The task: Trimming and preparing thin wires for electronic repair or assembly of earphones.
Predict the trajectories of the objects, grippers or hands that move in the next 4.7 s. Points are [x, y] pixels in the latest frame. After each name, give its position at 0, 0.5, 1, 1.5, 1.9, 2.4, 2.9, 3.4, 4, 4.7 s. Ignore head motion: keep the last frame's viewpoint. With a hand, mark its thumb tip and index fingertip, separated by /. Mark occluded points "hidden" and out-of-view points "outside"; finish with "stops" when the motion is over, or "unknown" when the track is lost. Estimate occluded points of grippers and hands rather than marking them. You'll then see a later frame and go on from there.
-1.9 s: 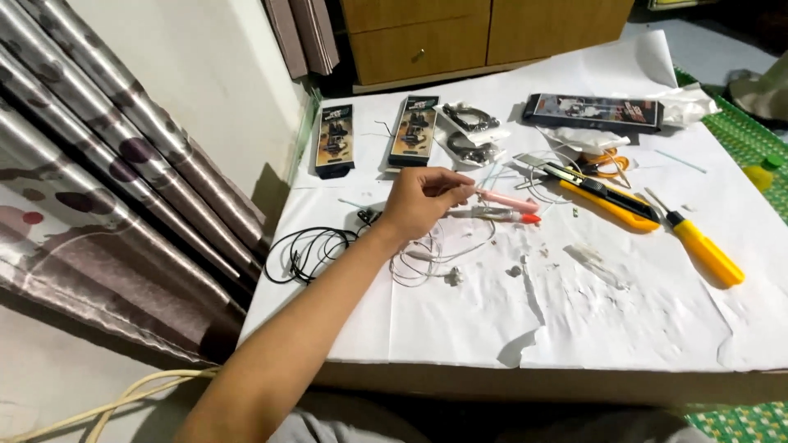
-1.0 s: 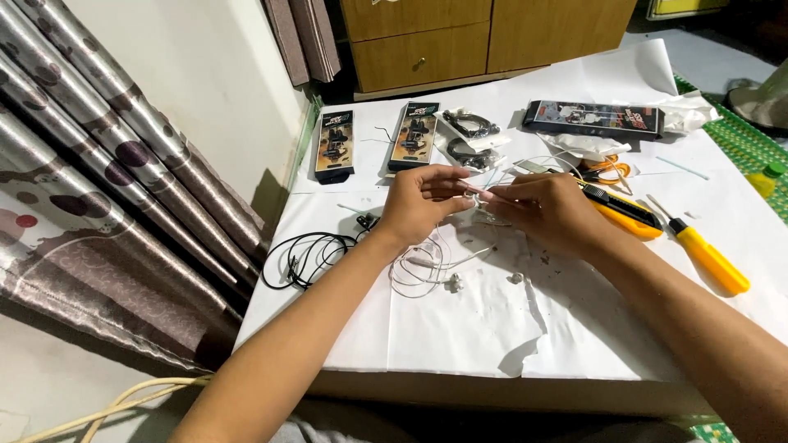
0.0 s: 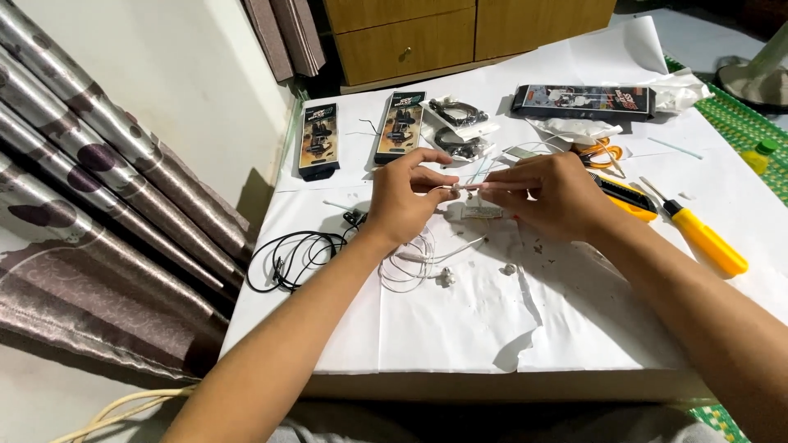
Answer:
pink cutter tool: [499, 186] [500, 186] [501, 185] [501, 185] [501, 182] [504, 184] [508, 182] [516, 203] [564, 289] [531, 304]
white wired earphones: [411, 257] [411, 258] [413, 254] [415, 255] [420, 258] [423, 263] [423, 263] [437, 275] stops
left hand: [457, 195]/[453, 163] [459, 188]/[454, 160] [458, 166]/[449, 161] [444, 153]/[441, 205] [454, 167]/[452, 199] [456, 168]/[446, 204] [455, 164]/[444, 209] [467, 172]/[453, 214] [523, 300]/[509, 323] [502, 294]/[506, 325]
right hand: [494, 197]/[486, 181] [495, 195]/[490, 181] [483, 194]/[479, 183] [482, 190]/[476, 184] [486, 181]/[489, 208] [487, 183]/[490, 202] [487, 184]/[490, 192] [491, 204]/[497, 208] [573, 301]/[567, 283] [555, 315]/[547, 297]

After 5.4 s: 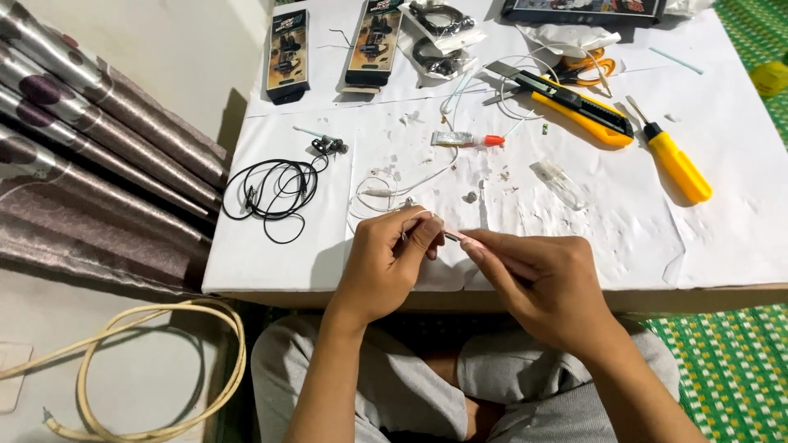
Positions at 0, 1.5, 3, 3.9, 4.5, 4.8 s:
pink cutter tool: [468, 241] [537, 190] [491, 222] [499, 202] stops
clear plastic cap: [559, 185] [559, 185] [559, 185] [559, 185] [545, 186] [554, 166]
small white earbud piece: [470, 197] [472, 199] hidden [470, 222] [474, 229] [487, 256]
left hand: [438, 214]/[441, 257] [475, 213]/[464, 193] [489, 254]/[473, 241] [466, 233]/[469, 217] [465, 237]/[472, 214] [485, 267]/[491, 249]
right hand: [480, 250]/[467, 233] [560, 197]/[562, 187] [532, 224]/[523, 213] [558, 210]/[565, 182] [555, 191]/[557, 172] [566, 181]/[549, 159]

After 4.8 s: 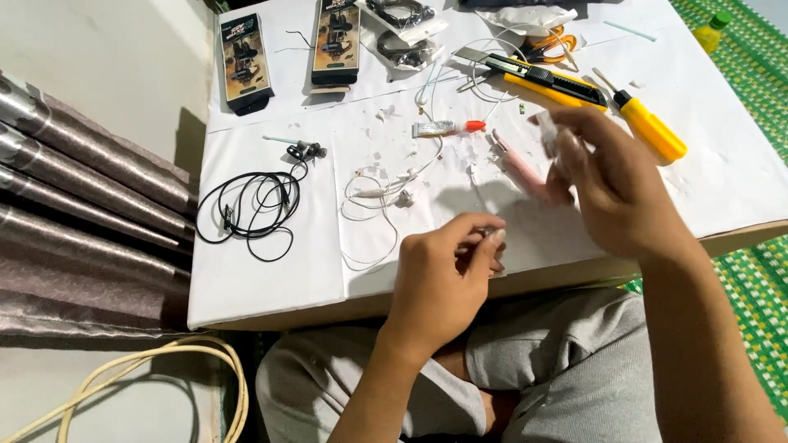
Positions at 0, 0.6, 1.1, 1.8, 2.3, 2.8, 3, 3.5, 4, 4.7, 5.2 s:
clear plastic cap: [548, 133] [495, 210] [484, 212] [503, 233] [490, 229] [489, 224] [492, 227] [494, 217] [501, 227] [511, 232] [509, 232]
small white earbud piece: [492, 233] [469, 214] hidden hidden hidden hidden hidden hidden hidden hidden hidden
left hand: [497, 242]/[500, 224] [482, 229]/[481, 204] [473, 220]/[470, 205] [462, 213]/[465, 206] [464, 213]/[468, 204] [470, 215]/[473, 200] [474, 212]/[479, 201] [473, 214]/[472, 196] [485, 217]/[475, 208] [495, 224]/[484, 214] [493, 223]/[491, 214]
right hand: [563, 145]/[541, 127] [529, 198]/[494, 200] [503, 223]/[498, 216] [484, 243]/[486, 212] [487, 239]/[477, 209] [487, 223]/[476, 189] [490, 226]/[469, 190] [506, 210]/[481, 181] [510, 218]/[478, 195] [530, 213]/[487, 198] [525, 216]/[497, 208]

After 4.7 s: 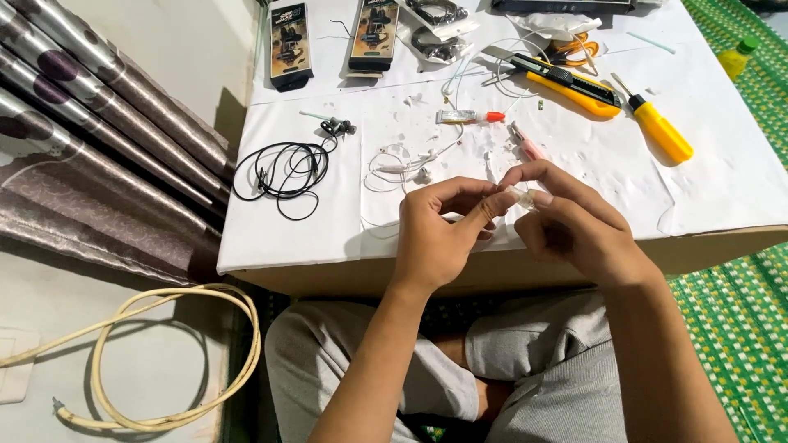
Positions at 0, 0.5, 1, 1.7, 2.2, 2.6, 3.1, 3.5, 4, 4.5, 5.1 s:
clear plastic cap: [523, 196] [521, 196] [517, 196] [514, 199] [513, 194] [522, 193] [539, 176] [544, 180] [538, 189] [540, 187] [545, 181]
left hand: [511, 201]/[502, 194] [509, 200]/[508, 195] [507, 194]/[505, 197] [498, 192]/[503, 197] [502, 194]/[506, 190] [506, 191]/[508, 189] [510, 223]/[506, 193] [496, 211]/[497, 191] stops
right hand: [544, 196]/[506, 181] [539, 198]/[514, 191] [532, 201]/[508, 186] [518, 208]/[499, 183] [527, 202]/[496, 176] [525, 204]/[507, 180] [545, 185]/[526, 160] [543, 193]/[539, 165] [540, 196]/[529, 170] [546, 192]/[534, 166] [553, 188]/[541, 162]

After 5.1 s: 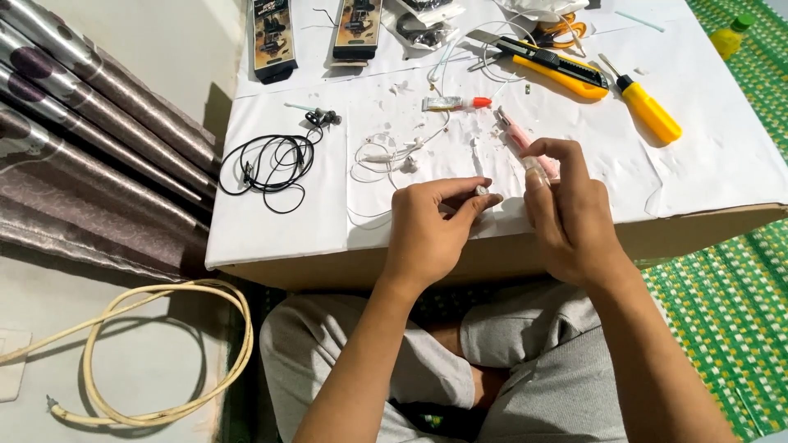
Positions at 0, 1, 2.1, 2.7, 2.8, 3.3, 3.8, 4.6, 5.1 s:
clear plastic cap: [533, 167] [544, 182] [586, 171] [537, 189] [528, 193] [531, 195] [571, 165] [567, 166] [558, 173]
small white earbud piece: [481, 191] [470, 203] [474, 284] [466, 233] [465, 235] [463, 235] [504, 261] hidden hidden
left hand: [488, 198]/[489, 180] [482, 209]/[483, 195] [490, 279]/[485, 268] [484, 236]/[473, 219] [482, 235]/[471, 219] [482, 233]/[471, 217] [507, 263]/[504, 252] [498, 285]/[491, 280] [511, 222]/[508, 221]
right hand: [541, 175]/[529, 149] [545, 191]/[532, 172] [587, 183]/[581, 158] [541, 197]/[530, 174] [535, 200]/[521, 180] [536, 200]/[520, 180] [576, 178]/[570, 155] [572, 177]/[565, 154] [563, 183]/[556, 165]

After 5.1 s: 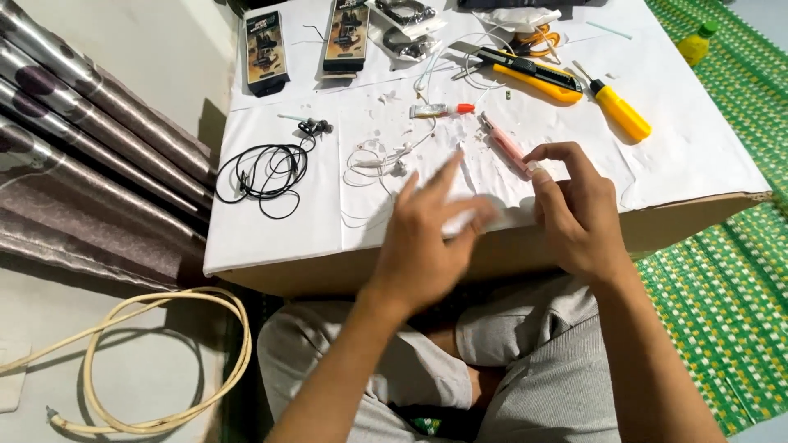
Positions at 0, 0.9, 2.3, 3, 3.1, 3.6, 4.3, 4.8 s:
pink cutter tool: [508, 146] [508, 146] [479, 163] [486, 173] [485, 173] [488, 171] [495, 166] [495, 167]
clear plastic cap: [536, 169] [551, 118] hidden hidden hidden hidden hidden hidden
left hand: [493, 214]/[490, 214] [491, 185]/[480, 186] [455, 181]/[451, 173] [454, 183]/[450, 174] [453, 181]/[450, 174] [449, 179]/[446, 172] [449, 184]/[448, 174] [448, 180]/[442, 178]
right hand: [540, 177]/[533, 161] [549, 138]/[542, 114] [482, 168]/[478, 162] [491, 187]/[489, 175] [488, 184]/[485, 175] [493, 167]/[485, 173] [498, 159]/[491, 174] [504, 159]/[496, 173]

